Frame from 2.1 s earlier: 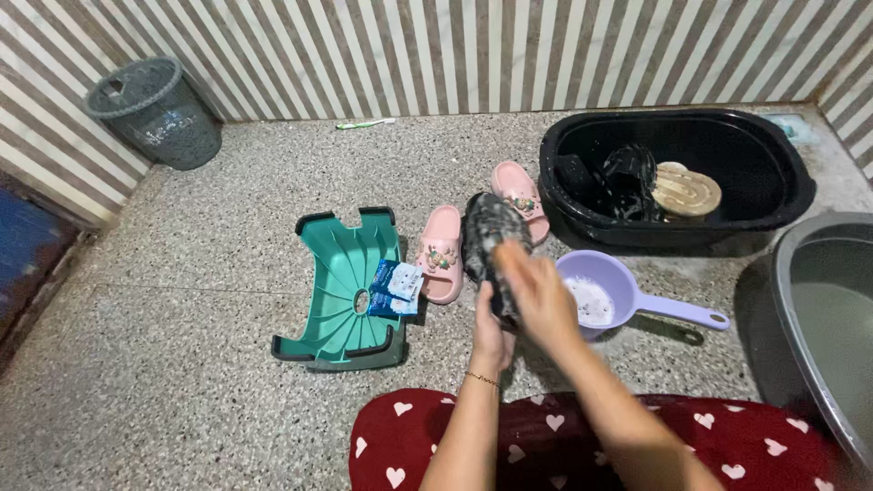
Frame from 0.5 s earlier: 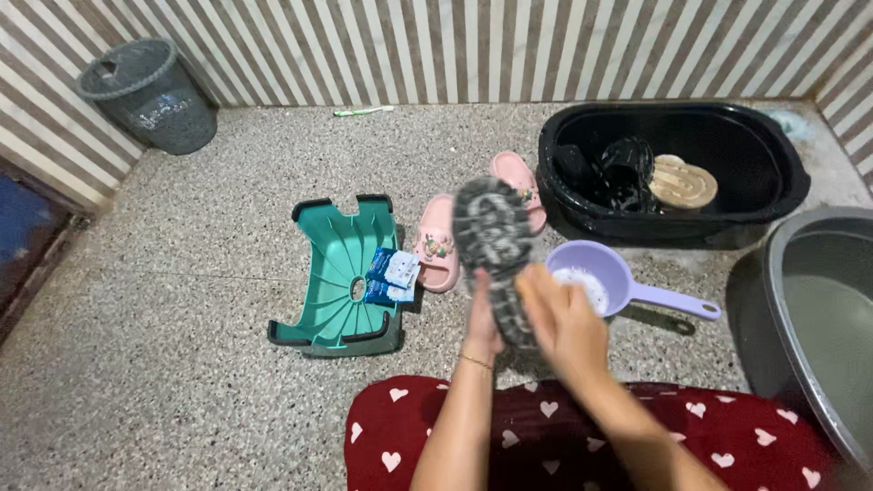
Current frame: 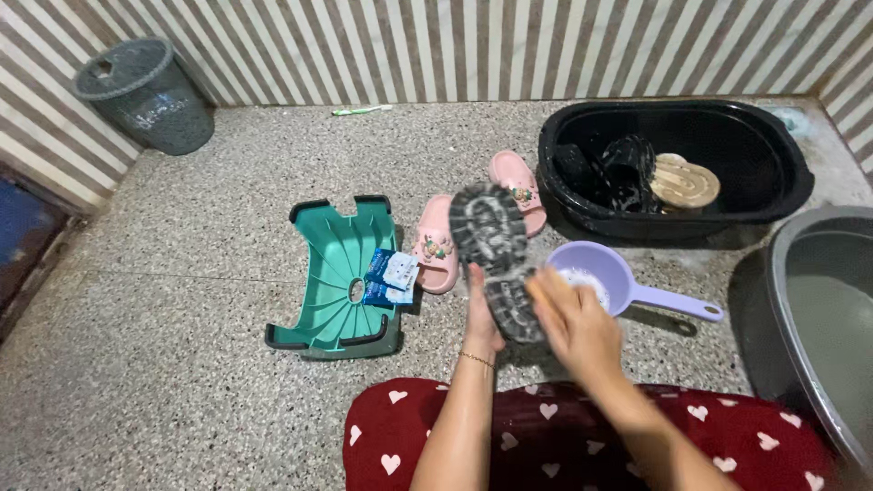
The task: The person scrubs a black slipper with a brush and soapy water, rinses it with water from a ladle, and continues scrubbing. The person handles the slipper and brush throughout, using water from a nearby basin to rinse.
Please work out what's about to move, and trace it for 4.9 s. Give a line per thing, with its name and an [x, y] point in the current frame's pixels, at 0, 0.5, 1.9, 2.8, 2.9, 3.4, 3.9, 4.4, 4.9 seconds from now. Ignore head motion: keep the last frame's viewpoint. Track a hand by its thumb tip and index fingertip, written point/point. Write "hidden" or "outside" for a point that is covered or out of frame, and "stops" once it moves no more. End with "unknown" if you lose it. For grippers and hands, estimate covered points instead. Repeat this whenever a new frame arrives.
black wide-strap slipper: [496, 259] [498, 258] [561, 295] [537, 286] [542, 286] [528, 272] [529, 281] [538, 284] [558, 300]
wooden scrub brush: [540, 292] [524, 296] [580, 181] [552, 254] [560, 232] [556, 281] [561, 254] [569, 218] [585, 188]
left hand: [470, 268]/[513, 261] [474, 270]/[515, 265] [569, 325]/[567, 301] [553, 319]/[550, 294] [556, 322]/[553, 298] [544, 313]/[544, 287] [539, 306]/[536, 284] [525, 300]/[548, 296] [543, 320]/[557, 305]
right hand: [538, 309]/[541, 273] [523, 321]/[524, 287] [575, 187]/[582, 162] [549, 267]/[556, 233] [560, 247]/[565, 220] [554, 298]/[558, 266] [560, 268]/[565, 240] [567, 237]/[573, 202] [585, 192]/[593, 166]

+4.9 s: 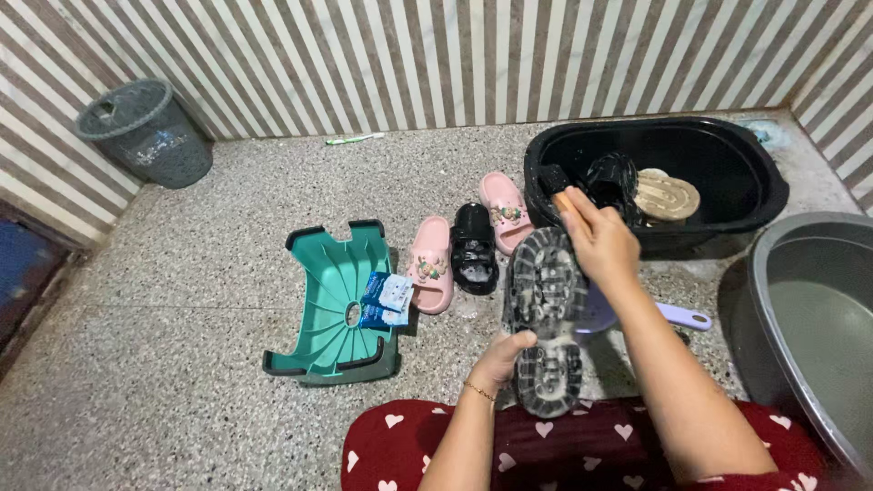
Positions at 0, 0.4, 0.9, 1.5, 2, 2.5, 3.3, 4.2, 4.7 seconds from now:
black wide-strap slipper: [546, 316] [541, 318] [534, 313] [520, 295] [535, 300] [523, 298] [531, 315] [517, 313] [554, 324]
wooden scrub brush: [563, 207] [525, 290] [520, 300] [538, 288] [562, 219] [545, 310] [571, 216] [579, 280] [580, 217]
left hand: [531, 338]/[546, 321] [528, 326]/[545, 329] [526, 321]/[538, 323] [547, 334]/[540, 317] [550, 348]/[540, 313] [529, 327]/[529, 304] [504, 322]/[545, 320] [481, 316]/[548, 325] [530, 324]/[552, 332]
right hand: [562, 211]/[570, 186] [528, 313]/[526, 280] [523, 326]/[519, 289] [532, 314]/[534, 277] [568, 211]/[557, 204] [540, 325]/[547, 293] [568, 229]/[572, 201] [582, 274]/[582, 250] [582, 226]/[589, 199]

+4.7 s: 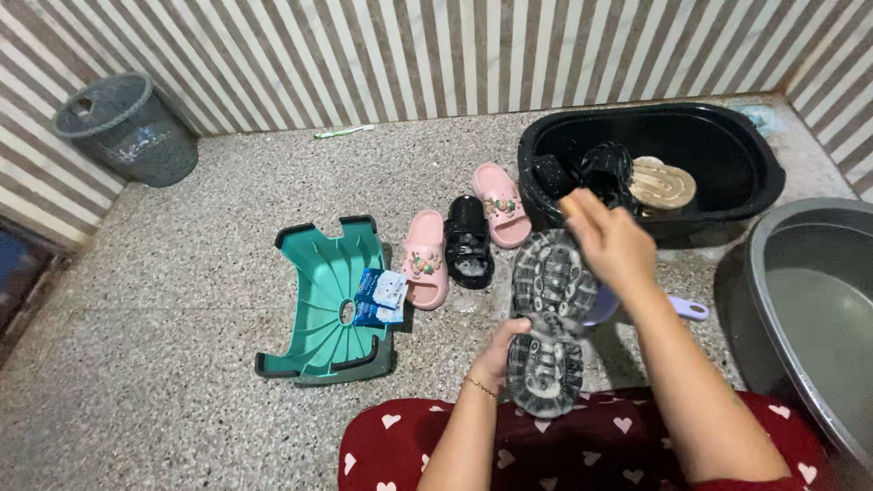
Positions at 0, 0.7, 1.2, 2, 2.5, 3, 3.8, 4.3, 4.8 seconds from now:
black wide-strap slipper: [550, 319] [525, 311] [510, 292] [468, 283] [473, 282] [493, 290] [522, 305] [536, 306] [535, 307]
wooden scrub brush: [573, 211] [533, 261] [530, 283] [536, 366] [552, 357] stops
purple plastic ladle: [600, 303] [600, 303] [600, 303] [600, 303] [600, 303] [565, 274] [545, 218] [592, 231] [576, 228]
left hand: [526, 320]/[548, 327] [513, 307]/[532, 307] [511, 296]/[524, 324] [486, 296]/[446, 294] [466, 290]/[477, 290] [474, 287]/[501, 287] [509, 300]/[523, 305] [524, 317]/[526, 311] [525, 308]/[536, 312]
right hand: [576, 220]/[582, 193] [531, 270]/[534, 244] [526, 296]/[529, 264] [537, 382]/[548, 362] [609, 279]/[620, 274] [602, 277]/[622, 278] [592, 202]/[595, 203] [635, 210]/[636, 213] [612, 209]/[615, 215]

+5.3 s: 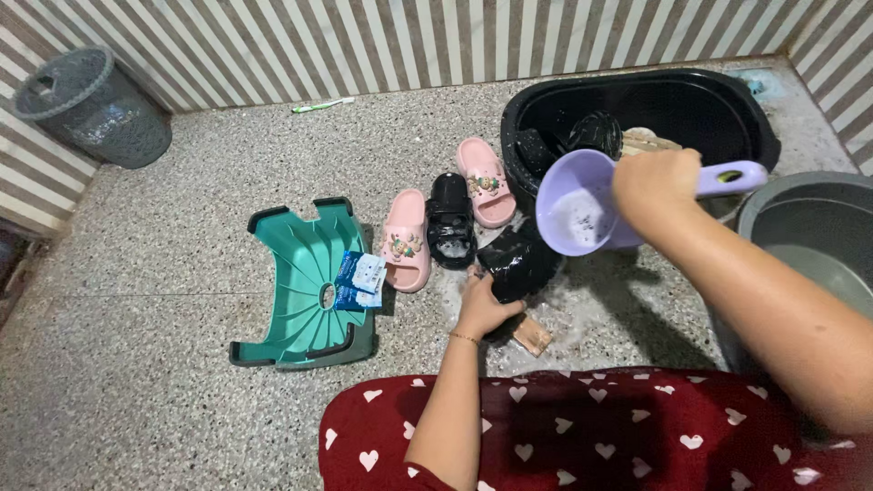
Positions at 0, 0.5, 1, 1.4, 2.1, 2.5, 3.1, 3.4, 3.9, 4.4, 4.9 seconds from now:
black wide-strap slipper: [521, 262] [518, 264] [542, 231] [654, 226] [682, 234] [689, 238] [698, 246] [713, 233] [698, 242] [700, 247] [679, 247]
purple plastic ladle: [588, 203] [634, 259] [589, 335] [584, 250] stops
left hand: [523, 306]/[502, 274] [512, 280]/[514, 265] [520, 241]/[569, 235] [638, 234]/[679, 233] [670, 236]/[690, 243] [677, 244]/[693, 254] [693, 251]/[690, 241] [732, 263]/[709, 233] [690, 247]/[667, 240] [715, 255]/[680, 252] [708, 257]/[687, 247]
right hand: [633, 180]/[636, 185] [653, 266]/[680, 285] [552, 296]/[552, 296] [830, 280]/[816, 290] [830, 250]/[815, 257] [820, 222]/[788, 227] [866, 266]/[843, 279] [823, 208]/[796, 225] outside/[826, 213] [858, 268]/[832, 269] [774, 203]/[742, 212]

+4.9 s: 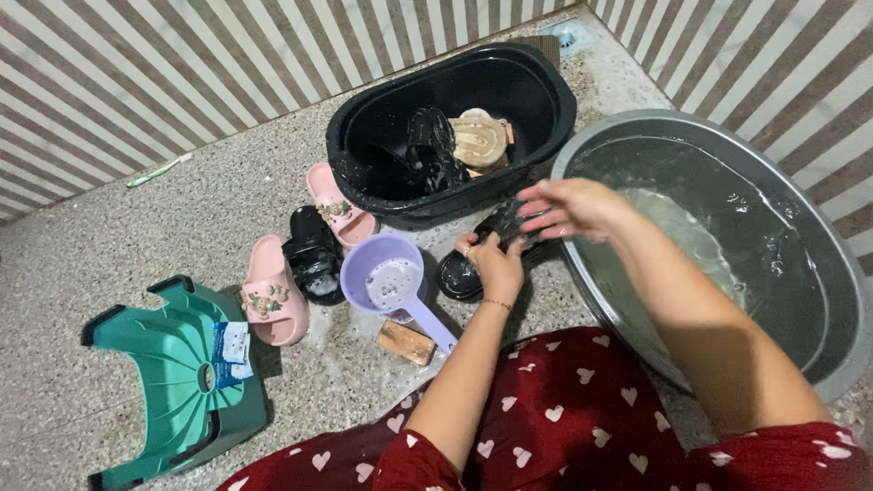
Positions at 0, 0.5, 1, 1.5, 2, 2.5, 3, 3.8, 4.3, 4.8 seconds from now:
black wide-strap slipper: [494, 243] [514, 247] [493, 246] [480, 240] [477, 239] [467, 172] [391, 167] stops
black double-strap slipper: [314, 255] [314, 255] [314, 255] [314, 255] [314, 255] [314, 255] [298, 284] [290, 310] [288, 291] [223, 299]
wooden scrub brush: [405, 342] [405, 342] [405, 342] [405, 342] [405, 342] [405, 342] [405, 342] [405, 342] [369, 348] [358, 271]
left hand: [520, 245]/[503, 240] [505, 242]/[508, 239] [514, 254]/[508, 237] [527, 267]/[523, 246] [499, 261]/[501, 248] [379, 276]/[366, 265] [317, 320]/[291, 299] [304, 336]/[266, 324] [274, 315]/[277, 302] [232, 348]/[250, 317]
right hand: [545, 185]/[530, 197] [617, 183]/[597, 200] [567, 180]/[560, 185] [580, 173]/[561, 190] [529, 254]/[529, 198] [488, 185]/[506, 185] [342, 429]/[342, 452] [373, 399]/[382, 390] [364, 379]/[376, 339] [347, 288]/[376, 275]

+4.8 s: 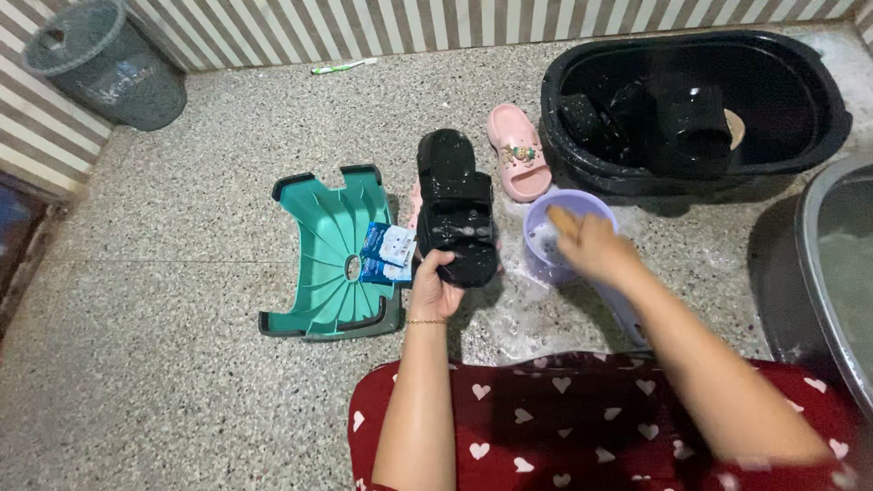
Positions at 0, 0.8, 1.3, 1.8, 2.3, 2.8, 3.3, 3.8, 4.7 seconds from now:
black double-strap slipper: [454, 207] [464, 213] [451, 221] [471, 234] [447, 224] [443, 221] [464, 235] [490, 252] [474, 243]
wooden scrub brush: [562, 222] [545, 206] [450, 226] [477, 201] [471, 270] [466, 253] [464, 184] [476, 170] [476, 190]
left hand: [449, 257]/[464, 233] [460, 244]/[488, 229] [439, 241]/[469, 227] [469, 253]/[472, 225] [435, 249]/[478, 231] [435, 256]/[462, 231] [466, 259]/[490, 233] [479, 261]/[507, 244] [472, 268]/[498, 244]
right hand: [560, 236]/[581, 232] [540, 232]/[538, 198] [445, 240]/[446, 204] [472, 213]/[476, 182] [466, 282]/[467, 241] [461, 270]/[458, 236] [456, 220]/[455, 181] [463, 202]/[459, 169] [468, 228]/[468, 190]

